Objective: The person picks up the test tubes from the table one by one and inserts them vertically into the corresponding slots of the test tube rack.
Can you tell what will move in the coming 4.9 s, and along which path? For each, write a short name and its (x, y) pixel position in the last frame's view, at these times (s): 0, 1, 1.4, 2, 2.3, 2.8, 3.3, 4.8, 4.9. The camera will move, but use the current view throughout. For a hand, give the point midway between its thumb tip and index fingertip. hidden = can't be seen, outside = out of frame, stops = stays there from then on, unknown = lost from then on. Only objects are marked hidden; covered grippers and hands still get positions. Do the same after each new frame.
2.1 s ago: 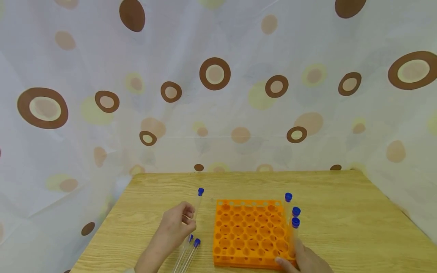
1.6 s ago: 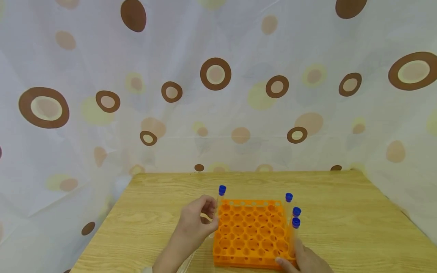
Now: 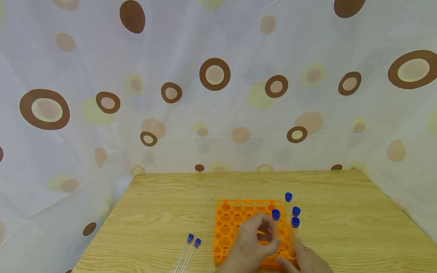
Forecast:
clear test tube with blue cap: (182, 256) (182, 256) (182, 256) (182, 256) (182, 256) (182, 256) (182, 256) (181, 247) (182, 244)
left hand: (281, 231) (282, 236) (275, 228) (235, 210) (218, 206) (197, 215) (186, 240) stops

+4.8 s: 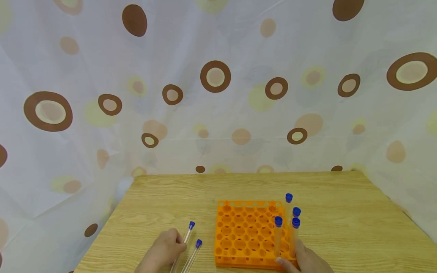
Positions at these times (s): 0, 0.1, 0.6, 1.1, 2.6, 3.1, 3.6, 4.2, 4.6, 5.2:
clear test tube with blue cap: (182, 247) (183, 245) (190, 226) (205, 217) (265, 217) (269, 220) (272, 222) (274, 226) stops
left hand: (189, 242) (190, 239) (199, 220) (214, 211) (269, 209) (274, 213) (278, 217) (279, 221) (279, 220) (271, 211)

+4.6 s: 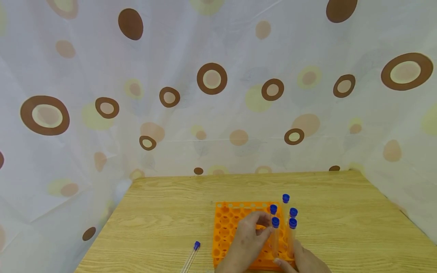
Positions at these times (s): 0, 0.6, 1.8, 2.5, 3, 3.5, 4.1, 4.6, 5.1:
clear test tube with blue cap: (189, 262) (189, 262) (189, 262) (189, 262) (189, 262) (191, 260) (193, 257) (198, 237) (206, 214)
left hand: (276, 221) (268, 212) (213, 204) (202, 235) (194, 261) unknown

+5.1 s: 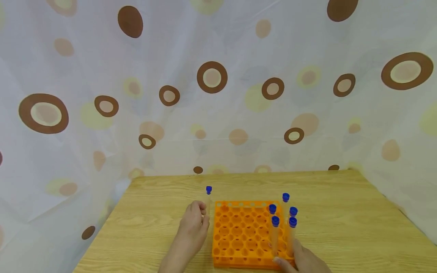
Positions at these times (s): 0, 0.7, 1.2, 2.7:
clear test tube with blue cap: (206, 212) (235, 202) (261, 202) (268, 213)
left hand: (213, 209) (241, 198) (263, 197) (272, 209)

